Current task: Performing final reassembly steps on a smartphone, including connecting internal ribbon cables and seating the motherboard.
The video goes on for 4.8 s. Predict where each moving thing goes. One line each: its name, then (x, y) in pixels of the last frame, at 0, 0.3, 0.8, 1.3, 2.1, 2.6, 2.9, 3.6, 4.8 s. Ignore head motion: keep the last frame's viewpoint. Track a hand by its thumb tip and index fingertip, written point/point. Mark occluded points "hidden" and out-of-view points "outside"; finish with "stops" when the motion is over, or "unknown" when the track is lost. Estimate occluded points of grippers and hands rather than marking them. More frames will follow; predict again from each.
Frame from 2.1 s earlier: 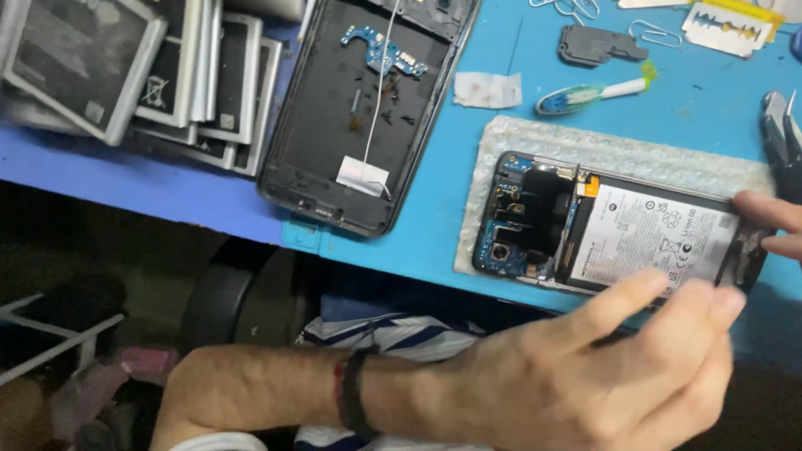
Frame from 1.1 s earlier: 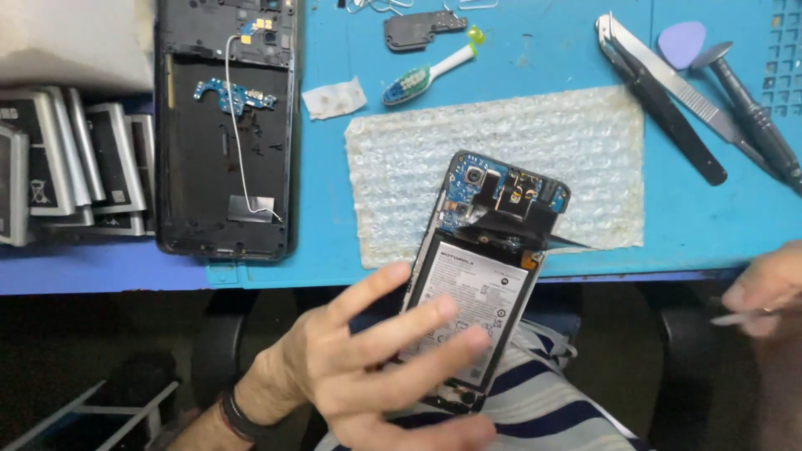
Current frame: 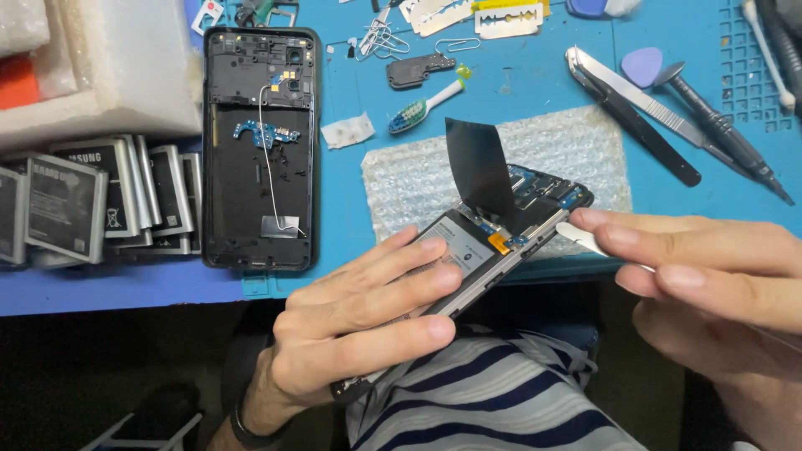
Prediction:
opened smartphone with exposed battery and motherboard: (457, 269) (459, 284) (455, 284) (429, 292) (435, 272) (444, 273) (447, 271) (455, 272) (484, 219)
metal spudger pry tool: (689, 296) (676, 306) (659, 323) (671, 382) (638, 372) (639, 369) (634, 367) (645, 378) (663, 307)
left hand: (416, 339)/(447, 316) (432, 349)/(457, 333) (423, 352)/(453, 335) (322, 405)/(442, 338) (391, 337)/(437, 322) (407, 337)/(449, 323) (396, 315)/(452, 321) (425, 339)/(466, 330) (489, 290)/(511, 262)
right hand: (637, 301)/(662, 275) (628, 325)/(650, 292) (623, 330)/(641, 304) (603, 305)/(601, 289) (594, 305)/(588, 306) (596, 296)/(597, 310) (602, 288)/(591, 297) (613, 294)/(598, 267) (618, 239)/(611, 211)

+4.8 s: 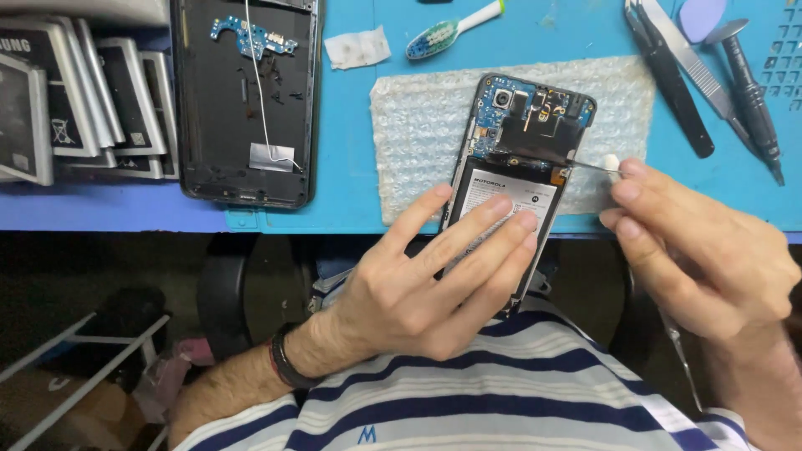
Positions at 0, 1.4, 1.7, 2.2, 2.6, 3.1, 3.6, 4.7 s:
opened smartphone with exposed battery and motherboard: (514, 194) (509, 180) (506, 183) (504, 184) (505, 184) (504, 184) (503, 182) (504, 176)
metal spudger pry tool: (653, 286) (683, 227) (677, 222) (677, 222) (660, 221) (656, 259) (644, 254) (644, 257)
left hand: (513, 270)/(532, 239) (492, 208)/(535, 187) (478, 218)/(530, 192) (465, 215)/(528, 193) (469, 215)/(528, 197) (468, 208)/(533, 191) (491, 215)/(525, 197) (481, 211)/(520, 191)
right hand: (625, 215)/(629, 190) (605, 202)/(642, 207) (598, 183)/(628, 205) (590, 177)/(599, 187) (577, 182)/(584, 192) (589, 214)/(581, 197) (581, 218)/(574, 215) (584, 219)/(576, 213)

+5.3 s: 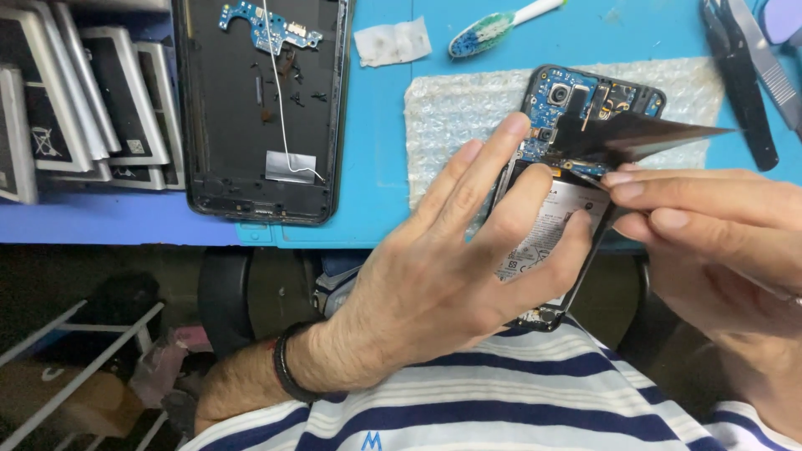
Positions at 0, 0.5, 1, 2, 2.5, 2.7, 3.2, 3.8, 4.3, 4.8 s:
metal spudger pry tool: (714, 248) (724, 246) (751, 212) (715, 269) (707, 284) (706, 290) (705, 291) (697, 296) (698, 309) (660, 320)
left hand: (537, 235)/(586, 218) (550, 231)/(585, 219) (525, 234)/(582, 224) (548, 239)/(593, 217) (541, 235)/(590, 222) (550, 237)/(593, 217) (560, 222)/(591, 215) (567, 225)/(598, 216) (576, 231)/(597, 218) (576, 253)/(587, 230)
right hand: (627, 220)/(658, 231) (630, 226)/(667, 229) (652, 173)/(692, 199) (634, 226)/(638, 236) (624, 255)/(616, 225) (626, 261)/(618, 235) (629, 268)/(616, 227) (639, 263)/(609, 223) (659, 298)/(628, 238) (609, 252)/(617, 252)

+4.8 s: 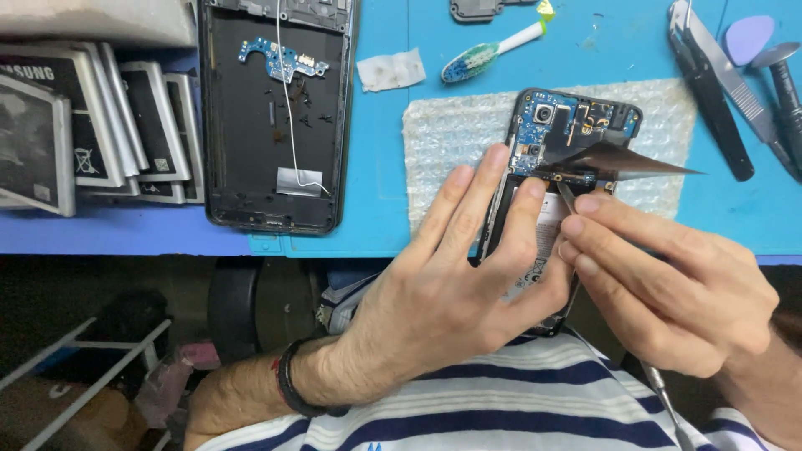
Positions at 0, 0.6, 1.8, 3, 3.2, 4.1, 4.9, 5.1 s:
metal spudger pry tool: (629, 326) (611, 316) (647, 297) (636, 299) (640, 303) (638, 306) (641, 309) (640, 312)
left hand: (549, 264)/(559, 243) (539, 249)/(538, 246) (566, 264)/(555, 247) (555, 255)/(559, 242) (551, 253)/(558, 239) (549, 253)/(555, 244) (554, 263)/(559, 242) (553, 258)/(548, 245)
right hand: (582, 263)/(588, 263) (565, 264)/(578, 264) (587, 298)/(594, 272) (595, 318)/(591, 271) (598, 318)/(582, 262) (591, 317)/(581, 264) (589, 323)/(585, 274) (587, 328)/(583, 276)

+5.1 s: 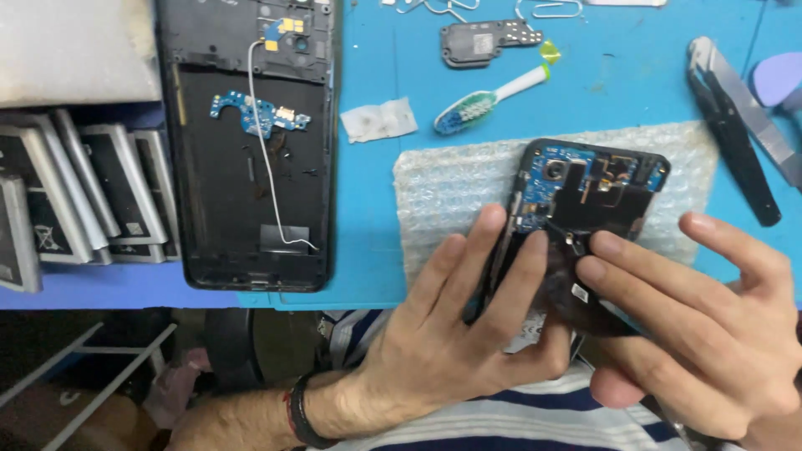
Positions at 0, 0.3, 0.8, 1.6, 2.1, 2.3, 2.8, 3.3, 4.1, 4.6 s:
opened smartphone with exposed battery and motherboard: (564, 261) (568, 259) (565, 256) (567, 264) (570, 269) (577, 274) (568, 266) (559, 262) (557, 270) (559, 274)
metal spudger pry tool: (657, 389) (655, 390) (652, 392) (690, 408) outside outside (800, 284) (759, 317) (754, 334) (774, 309)
left hand: (561, 322)/(555, 312) (555, 320)/(543, 310) (571, 331)/(570, 307) (578, 330)/(579, 316) (582, 325)/(578, 319) (574, 325)/(598, 311) (577, 320)/(588, 312) (581, 334)/(577, 315) (569, 329)/(563, 317) (573, 329)/(564, 321)
right hand: (598, 405)/(594, 336) (604, 394)/(626, 343) (584, 409)/(601, 338) outside/(618, 343) (795, 309)/(787, 319) (739, 239)/(796, 258) (743, 261)/(791, 261) (718, 288)/(738, 287) (710, 280)/(699, 298) (706, 263)/(732, 271)

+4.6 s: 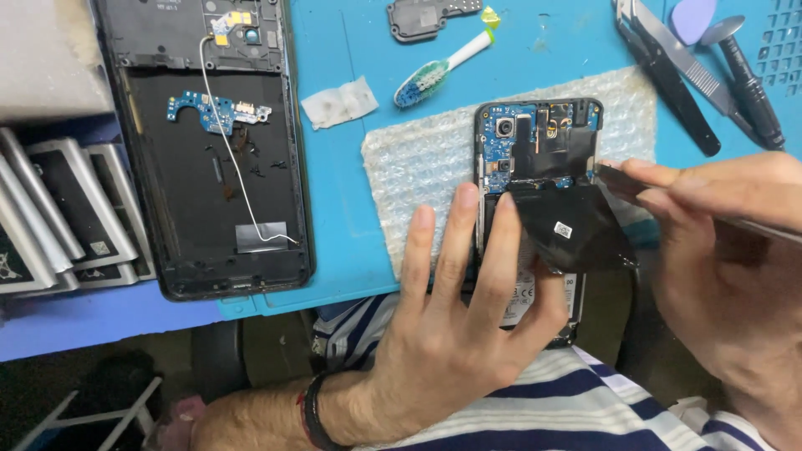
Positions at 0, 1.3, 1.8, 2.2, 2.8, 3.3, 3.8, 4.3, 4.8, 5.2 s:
metal spudger pry tool: (727, 217) (745, 212) (716, 273) (709, 261) (720, 263) (699, 299) (706, 270) (714, 247) (709, 265) (701, 269)
left hand: (551, 269)/(541, 263) (563, 276)/(559, 260) (555, 273)/(558, 250) (554, 271)/(554, 251) (558, 273)/(553, 255) (553, 273)/(552, 255) (554, 272)/(541, 266) (560, 268)/(560, 251) (551, 271)/(560, 248) (556, 271)/(552, 256)
right hand: (661, 189)/(684, 191) (701, 190)/(734, 187) (638, 222)/(634, 199) (638, 246)/(640, 207) (675, 219)/(686, 219) (638, 237)/(642, 219) (634, 212)/(648, 201) (662, 199)/(643, 223) (647, 204)/(667, 207) (632, 216)/(628, 243)

